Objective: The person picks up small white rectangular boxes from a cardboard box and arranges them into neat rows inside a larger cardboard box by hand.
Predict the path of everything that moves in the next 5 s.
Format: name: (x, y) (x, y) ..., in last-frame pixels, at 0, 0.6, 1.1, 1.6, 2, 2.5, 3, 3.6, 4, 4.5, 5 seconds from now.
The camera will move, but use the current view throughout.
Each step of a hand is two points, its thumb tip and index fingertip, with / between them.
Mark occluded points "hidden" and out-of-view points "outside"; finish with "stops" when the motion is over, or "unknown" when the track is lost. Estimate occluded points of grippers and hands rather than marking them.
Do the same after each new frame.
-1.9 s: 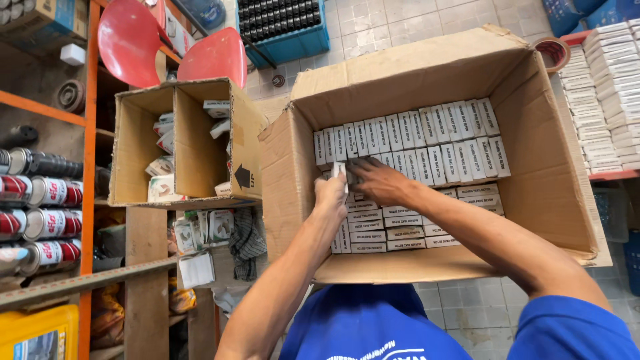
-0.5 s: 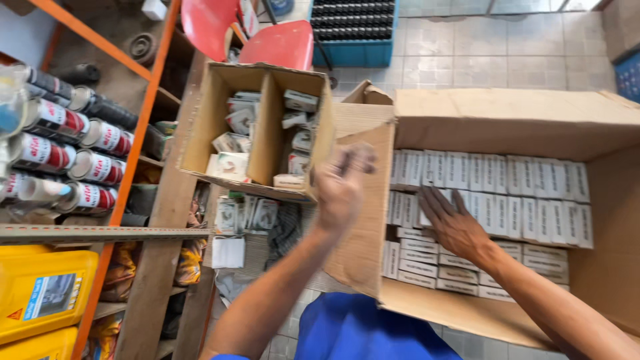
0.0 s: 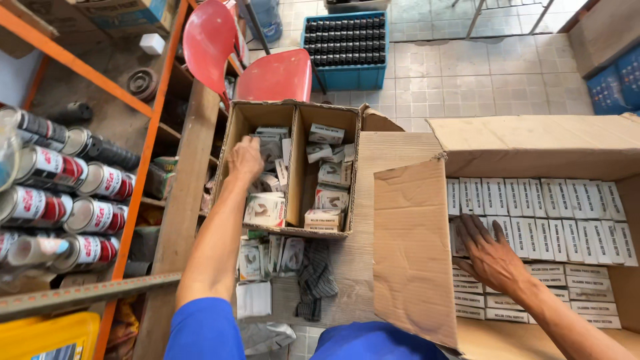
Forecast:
small white box: (268, 149) (255, 145) (471, 227) (493, 268) (519, 274) (501, 257) (444, 217) hidden hidden hidden hidden
small white box: hidden hidden (268, 149) (268, 149) (268, 149) (268, 149) (268, 149) (268, 149) (268, 149) (269, 143) (263, 137)
left hand: (267, 159)/(262, 146) (266, 153)/(253, 153) (304, 262)/(361, 196) (441, 306)/(450, 219) (527, 260)/(500, 213) (518, 260)/(469, 228) (459, 229)/(437, 226) (445, 233)/(438, 230) (371, 167)/(377, 177) (260, 150)/(265, 138) (272, 150)/(260, 150)
right hand: (453, 267)/(458, 229) (470, 234)/(485, 207) (430, 253)/(441, 231) (491, 299)/(512, 246) (506, 326)/(516, 234) (501, 311)/(509, 220) (489, 265)/(477, 231) (453, 262)/(447, 229) (452, 260)/(449, 225) (452, 270)/(449, 223) (461, 247)/(486, 205)

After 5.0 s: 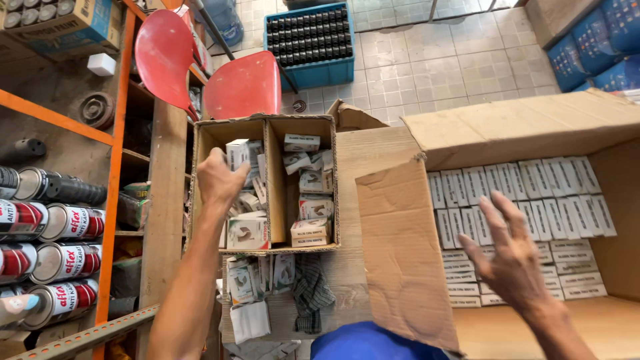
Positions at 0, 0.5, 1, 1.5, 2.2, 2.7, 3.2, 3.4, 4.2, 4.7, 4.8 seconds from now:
small white box: (239, 156) (541, 244) (518, 290) (511, 272) (428, 227) (423, 233) (423, 232) hidden hidden hidden hidden
small white box: hidden hidden hidden hidden hidden hidden hidden hidden hidden (387, 228) (488, 223)
left hand: (250, 169)/(237, 171) (347, 318)/(386, 245) (531, 304)/(514, 232) (522, 255)/(510, 239) (442, 224)/(438, 234) (441, 216)/(436, 230) (352, 206)/(357, 215) (225, 167)/(237, 188) (251, 179)/(248, 170) (362, 239)/(347, 198) (319, 239)/(309, 191)
right hand: (456, 250)/(477, 206) (532, 279)/(600, 237) (544, 323)/(541, 267) (512, 326)/(535, 242) (434, 252)/(426, 218) (439, 252)/(428, 220) (442, 263)/(434, 209) (452, 246)/(443, 211) (450, 254)/(449, 228) (371, 261)/(393, 205) (468, 248)/(513, 188)

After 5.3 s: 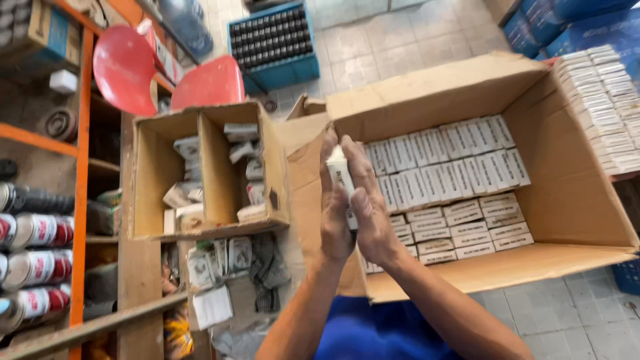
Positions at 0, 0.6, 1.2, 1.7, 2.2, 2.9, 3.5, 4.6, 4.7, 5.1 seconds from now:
small white box: (342, 187) (387, 197) (359, 199) (354, 201) hidden hidden hidden hidden hidden (356, 191)
small white box: (240, 132) (240, 132) (240, 132) (240, 132) (240, 132) (254, 132) hidden (342, 144) (368, 157) (420, 175)
left hand: (276, 174)/(284, 136) (373, 170)/(381, 168) (314, 185)/(304, 178) (254, 201)/(248, 197) (237, 145)/(234, 145) (230, 142)/(225, 137) (302, 115)/(295, 129) (302, 168)/(304, 108) (320, 216)/(343, 135) (293, 234)/(285, 153)
right hand: (355, 199)/(344, 146) (383, 246)/(391, 171) (368, 220)/(349, 195) (360, 218)/(350, 199) (375, 227)/(358, 192) (305, 192)/(305, 157) (331, 237)/(322, 217) (342, 159)/(355, 109) (393, 161)/(386, 118) (426, 205)/(448, 157)

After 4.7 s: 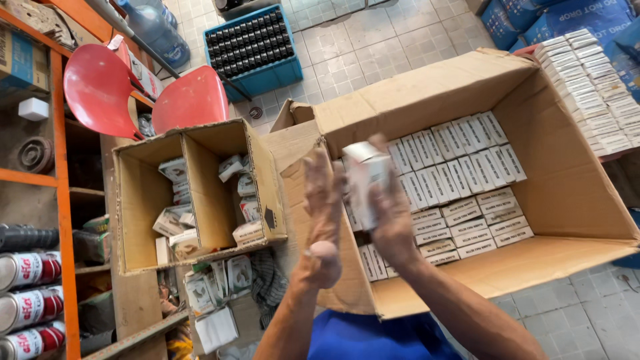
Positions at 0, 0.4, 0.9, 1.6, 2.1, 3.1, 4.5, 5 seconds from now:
small white box: (366, 182) (422, 197) (394, 226) (403, 212) (421, 172) (361, 204) hidden hidden
left hand: (323, 257)/(339, 165) (296, 278)/(280, 189) (396, 214)/(397, 180) (394, 210)/(396, 196) (379, 213)/(359, 211) (402, 235)/(383, 219) (422, 278)/(389, 256) (410, 261)/(379, 252)
right hand: (393, 188)/(381, 141) (430, 229)/(448, 176) (379, 271)/(392, 191) (400, 253)/(400, 185) (436, 181)/(415, 184) (370, 212)/(361, 185) (350, 242)/(338, 212) (349, 223)/(337, 206)

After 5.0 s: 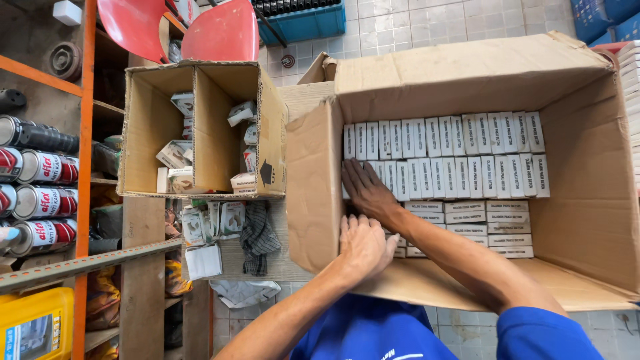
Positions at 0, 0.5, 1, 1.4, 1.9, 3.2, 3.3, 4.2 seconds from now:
left hand: (399, 246)/(371, 230) (386, 267)/(369, 254) (380, 206)/(358, 186) (393, 185)/(363, 177) (366, 166)/(356, 160) (398, 208)/(368, 174) (398, 209)/(369, 172) (413, 132)/(391, 101)
right hand: (349, 194)/(341, 175) (357, 202)/(352, 164) (359, 219)/(355, 196) (362, 256)/(354, 259) (367, 229)/(357, 225) (476, 235)/(478, 239) (485, 239)/(489, 244) (475, 158)/(502, 130)

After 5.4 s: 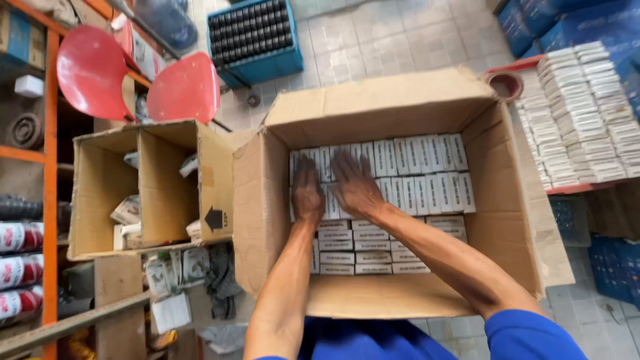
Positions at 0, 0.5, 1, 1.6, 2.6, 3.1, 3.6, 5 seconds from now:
left hand: (322, 184)/(319, 167) (326, 188)/(323, 168) (326, 189)/(329, 169) (328, 186)/(330, 167) (333, 193)/(325, 173) (329, 193)/(320, 185) (301, 214)/(297, 199) (196, 268)/(188, 266)
right hand: (327, 199)/(329, 172) (336, 194)/(334, 165) (393, 179)/(408, 150) (417, 251)/(419, 252) (412, 200)/(430, 165) (353, 256)/(344, 251) (324, 266)/(309, 259) (148, 245)/(151, 239)

